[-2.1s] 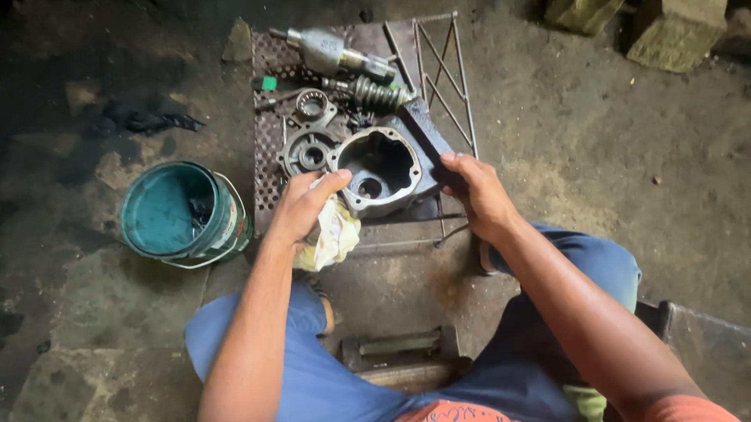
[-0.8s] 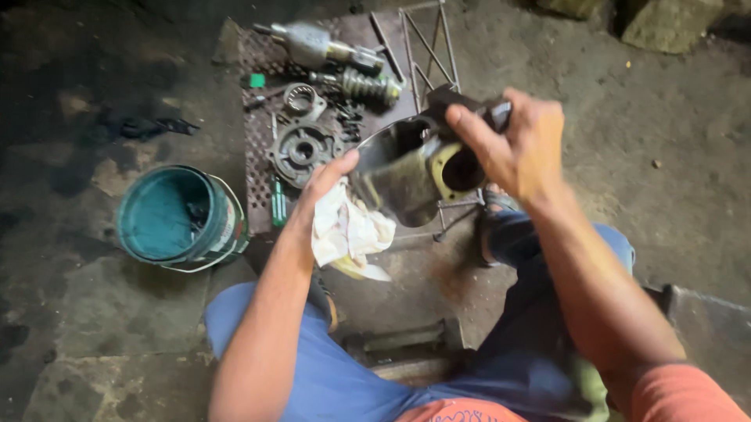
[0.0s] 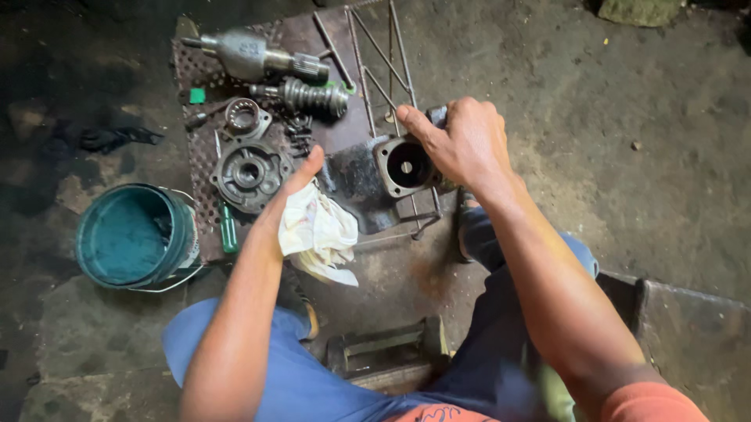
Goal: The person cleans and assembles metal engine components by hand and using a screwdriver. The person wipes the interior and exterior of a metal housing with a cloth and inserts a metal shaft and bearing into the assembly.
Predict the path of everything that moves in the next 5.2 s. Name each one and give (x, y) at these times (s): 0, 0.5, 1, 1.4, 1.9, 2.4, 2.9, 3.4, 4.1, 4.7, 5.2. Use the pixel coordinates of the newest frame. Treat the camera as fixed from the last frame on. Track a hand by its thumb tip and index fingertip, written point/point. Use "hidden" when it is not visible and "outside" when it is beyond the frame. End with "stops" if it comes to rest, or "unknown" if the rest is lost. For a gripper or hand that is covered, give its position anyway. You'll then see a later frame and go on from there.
dark cast metal gearbox housing: (385, 176) (385, 174) (387, 176) (388, 176) (376, 168) (356, 168) stops
stained white cloth: (318, 232) (321, 233) (325, 230) (326, 229) (309, 234) (307, 240) (337, 290) (279, 249) (382, 191) (386, 189) (391, 222)
left hand: (314, 145)/(339, 162) (317, 150)/(331, 193) (319, 156)/(326, 204) (322, 160)/(328, 202) (316, 177)/(320, 196) (307, 192)/(310, 200) (352, 301)/(334, 251) (278, 223)/(232, 211) (392, 216)/(367, 164) (380, 201)/(363, 161) (379, 220)/(374, 195)
right hand: (400, 113)/(451, 145) (398, 107)/(450, 140) (428, 117)/(442, 132) (429, 138)/(435, 135) (433, 132)/(444, 135) (465, 116)/(466, 109) (343, 305)/(332, 301) (371, 288)/(363, 281) (411, 122)/(404, 105) (459, 136)/(454, 116) (418, 158)/(416, 144)

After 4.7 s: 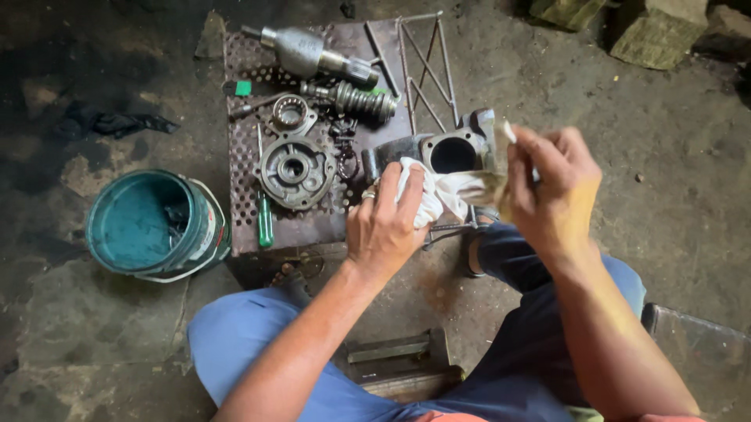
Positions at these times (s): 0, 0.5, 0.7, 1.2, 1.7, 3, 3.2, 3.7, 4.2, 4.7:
stained white cloth: (437, 193) (441, 223) (433, 229) (436, 226) (457, 262) (378, 285) (403, 259) (321, 246) (137, 201) (291, 214)
left hand: (424, 206)/(417, 165) (420, 224)/(423, 198) (418, 239)/(421, 212) (409, 236)/(421, 210) (440, 271)/(444, 253) (385, 280)/(377, 218) (423, 306)/(386, 223) (329, 254)/(330, 225) (107, 166)/(89, 133) (309, 165)/(303, 143)
right hand: (515, 149)/(513, 129) (477, 165)/(478, 152) (433, 150)/(430, 134) (493, 189)/(473, 175) (490, 172)/(497, 162) (393, 266)/(367, 232) (410, 214)/(392, 183) (364, 241)/(368, 219) (515, 74)/(512, 89) (543, 90)/(540, 105)

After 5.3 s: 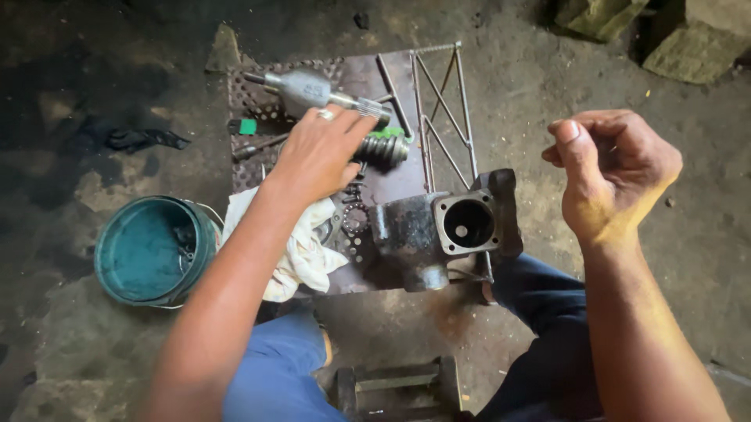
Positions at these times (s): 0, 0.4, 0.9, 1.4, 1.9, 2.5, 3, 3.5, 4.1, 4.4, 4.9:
steel worm gear shaft: (378, 149) (385, 145) (381, 128) (504, 275) (626, 167) (630, 168) (617, 151) (618, 149) (603, 141) (603, 138) (594, 138)
caged ball bearing ring: (356, 219) (356, 219) (356, 219) (356, 219) (356, 219) (366, 195) (374, 177) (386, 153) hidden hidden hidden
left hand: (354, 165)/(369, 120) (363, 145)/(365, 140) (372, 137)/(376, 115) (476, 249)/(475, 208) (356, 193)/(349, 185) (351, 193)/(347, 190) (358, 194)/(345, 178) (356, 165)/(348, 163) (422, 201)/(422, 186) (427, 199)/(425, 180) (419, 189)/(423, 182)
right hand: (574, 122)/(570, 135) (562, 120)/(562, 134) (553, 138)/(558, 150) (461, 269)/(523, 185) (650, 174)/(654, 158) (695, 180)/(664, 176) (683, 161)/(655, 159) (677, 150)/(651, 150) (636, 139)/(663, 121) (634, 134)/(661, 118) (616, 130)/(644, 116)

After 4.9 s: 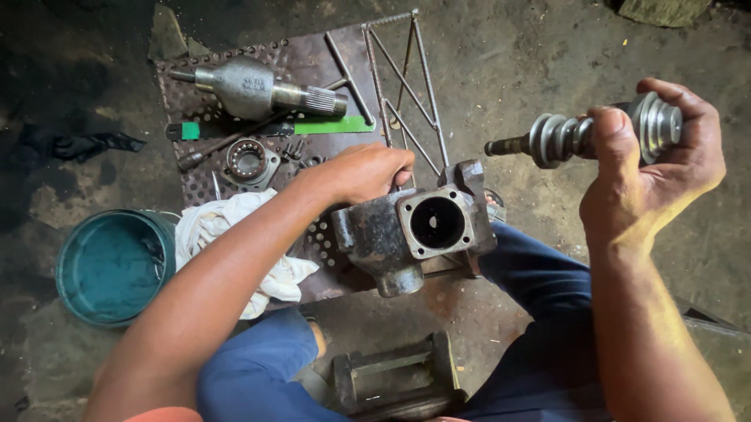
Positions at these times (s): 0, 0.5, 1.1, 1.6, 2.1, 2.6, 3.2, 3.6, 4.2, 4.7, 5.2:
dark cast metal gearbox housing: (413, 231) (413, 231) (413, 231) (413, 231) (413, 231) (405, 222) (402, 227) (407, 221) (412, 217) stops
steel worm gear shaft: (587, 137) (590, 136) (591, 138) (598, 142) (640, 177) (461, 197) (442, 222) stops
left hand: (392, 187)/(397, 178) (403, 185)/(406, 177) (417, 177)/(411, 172) (418, 177)/(412, 174) (378, 172)/(359, 150) (413, 271)/(369, 172) (411, 272)/(384, 184) stops
right hand: (613, 117)/(647, 94) (610, 122)/(649, 98) (611, 123)/(653, 101) (622, 123)/(665, 101) (703, 194)/(734, 120) (432, 234)/(445, 151) (420, 255)/(419, 185) (427, 244)/(422, 185) (435, 269)/(420, 193) (443, 252)/(428, 195) (456, 249)/(433, 194)

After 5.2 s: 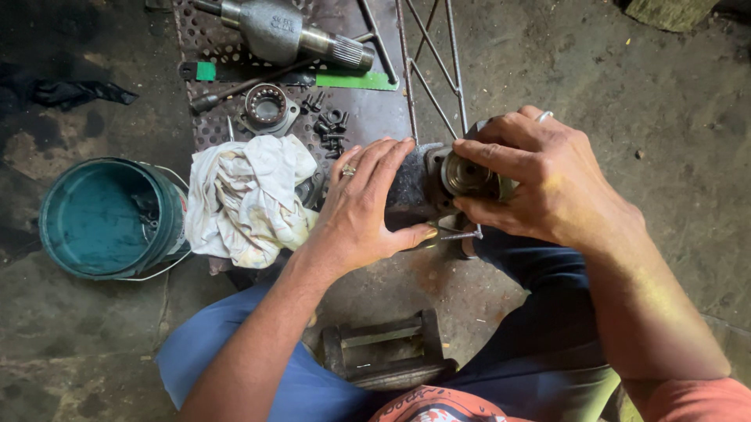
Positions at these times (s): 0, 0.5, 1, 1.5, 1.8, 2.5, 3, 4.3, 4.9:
steel worm gear shaft: (468, 172) (469, 173) (483, 157) (486, 156) (485, 159) (482, 166) (490, 167) (496, 176) (483, 191)
left hand: (426, 234)/(407, 141) (429, 251)/(426, 200) (412, 200)/(437, 193) (401, 194)/(449, 176) (401, 192)/(439, 169) (402, 188)/(441, 161) (399, 191)/(441, 164) (421, 200)/(439, 194) (298, 202)/(281, 182)
right hand: (474, 203)/(460, 145) (469, 202)/(461, 142) (475, 181)/(468, 120) (473, 179)/(466, 124) (472, 179)/(466, 126) (463, 184)/(479, 139) (474, 189)/(476, 135) (509, 174)/(484, 165) (506, 144)/(499, 130)

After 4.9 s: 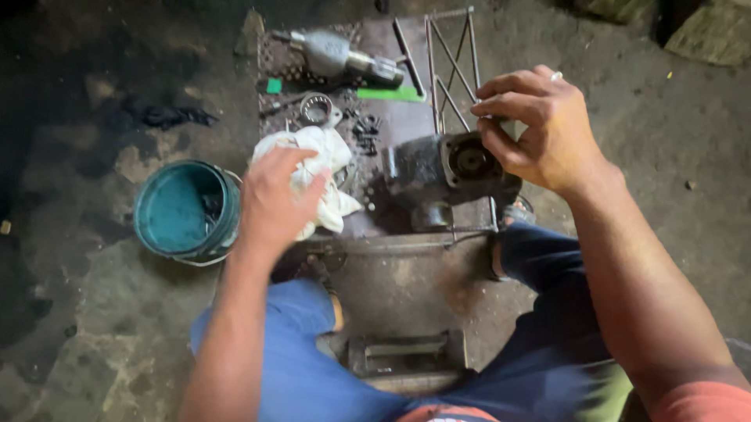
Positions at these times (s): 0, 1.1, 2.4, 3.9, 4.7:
caged ball bearing ring: (315, 109) (309, 108) (459, 154) stops
shiny steel bearing race ring: (315, 111) (315, 111) (315, 111) hidden (447, 148)
left hand: (325, 170)/(314, 155) (310, 109)/(304, 107) (446, 152)/(444, 139) (321, 115)/(311, 114) (436, 131)/(436, 133)
right hand: (489, 126)/(480, 113) (509, 91)/(509, 86) (541, 91)/(539, 81) (537, 96)/(537, 92) (509, 120)/(506, 67)

